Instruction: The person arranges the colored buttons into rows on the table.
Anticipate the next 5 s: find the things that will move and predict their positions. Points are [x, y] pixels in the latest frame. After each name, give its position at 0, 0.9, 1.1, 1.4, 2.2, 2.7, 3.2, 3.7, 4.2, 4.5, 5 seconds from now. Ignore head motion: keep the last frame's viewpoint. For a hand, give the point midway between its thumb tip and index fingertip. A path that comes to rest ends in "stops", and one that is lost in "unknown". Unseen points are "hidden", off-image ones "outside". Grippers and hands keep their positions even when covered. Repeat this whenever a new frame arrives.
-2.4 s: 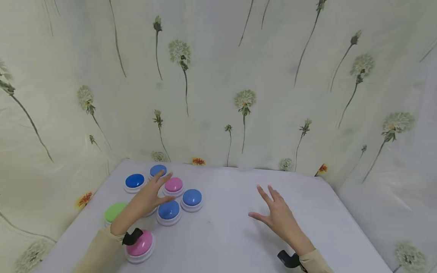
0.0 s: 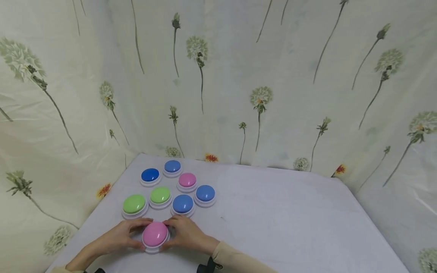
pink button with white base: [156, 236] [156, 235] [156, 234] [157, 234] [171, 230] [196, 229] [225, 228] [238, 225] [245, 214] [247, 206] [245, 195]
left hand: [161, 231] [161, 230] [162, 229] [162, 229] [176, 225] [201, 224] [229, 223] [242, 221] [248, 209] [249, 202] [249, 191]
right hand: [172, 232] [171, 231] [171, 230] [172, 230] [186, 226] [210, 226] [237, 225] [249, 223] [257, 212] [258, 204] [257, 194]

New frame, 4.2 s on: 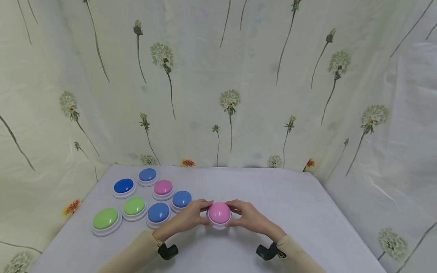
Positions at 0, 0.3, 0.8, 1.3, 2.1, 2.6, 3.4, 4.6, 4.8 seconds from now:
pink button with white base: [219, 215] [221, 206] [220, 196] [219, 193] stops
left hand: [223, 209] [224, 203] [225, 192] [224, 190] [224, 189] [224, 187] [210, 204] [168, 211] [160, 210]
right hand: [232, 211] [233, 204] [232, 194] [232, 190] [232, 190] [231, 187] [223, 201] [196, 208] [188, 208]

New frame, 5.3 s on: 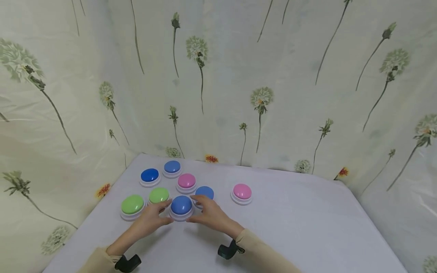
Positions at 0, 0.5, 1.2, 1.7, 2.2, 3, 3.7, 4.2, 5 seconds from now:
blue button with white base: [182, 207] [182, 207] [181, 207] [183, 207] [194, 204] [221, 212] [259, 216] [269, 210] [269, 200]
left hand: [183, 207] [185, 206] [187, 206] [189, 204] [200, 203] [227, 210] [265, 216] [273, 209] [274, 199]
right hand: [198, 205] [196, 205] [195, 207] [196, 206] [208, 203] [234, 212] [271, 216] [281, 209] [281, 199]

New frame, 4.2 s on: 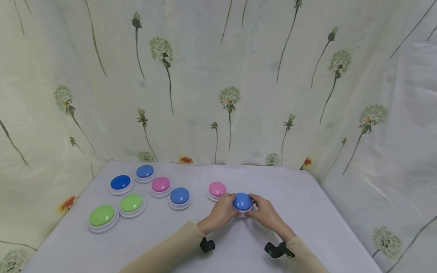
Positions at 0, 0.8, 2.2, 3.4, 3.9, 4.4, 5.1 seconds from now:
blue button with white base: [242, 203] [243, 194] stops
left hand: [246, 202] [247, 193] [230, 194] [178, 196] [179, 194] [184, 196] [184, 195]
right hand: [253, 202] [254, 192] [245, 195] [209, 196] [195, 194] [191, 195] [191, 194]

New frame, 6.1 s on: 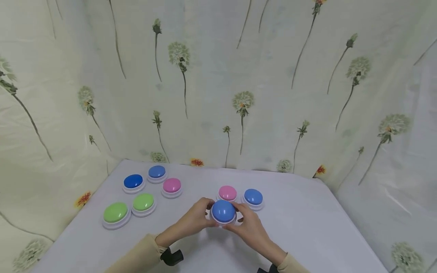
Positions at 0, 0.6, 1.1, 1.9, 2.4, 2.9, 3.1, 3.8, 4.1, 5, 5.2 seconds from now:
blue button with white base: [223, 212] [251, 222] [271, 224] [278, 221] [282, 213] [280, 205] stops
left hand: [226, 211] [253, 220] [272, 222] [277, 221] [283, 217] [285, 216] [285, 214] [282, 222] [279, 220] [231, 221] [218, 224]
right hand: [235, 211] [261, 219] [282, 222] [291, 220] [296, 214] [295, 207] [295, 205] [296, 206] [295, 203] [244, 216] [232, 219]

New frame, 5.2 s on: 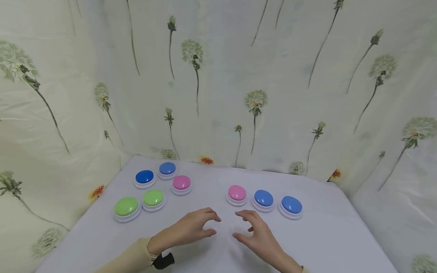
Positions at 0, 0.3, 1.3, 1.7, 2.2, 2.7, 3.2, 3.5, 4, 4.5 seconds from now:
green button with white base: [127, 208] [127, 208] [127, 208] [127, 208] [127, 211] [127, 213] [130, 213] [138, 210] [160, 210] [188, 216]
left hand: [227, 224] [211, 226] [132, 195] [132, 203] [134, 208] [134, 210] [136, 210] [144, 208] [167, 209] [195, 214]
right hand: [241, 220] [221, 219] [164, 211] [148, 213] [145, 211] [143, 213] [145, 213] [154, 209] [176, 209] [204, 216]

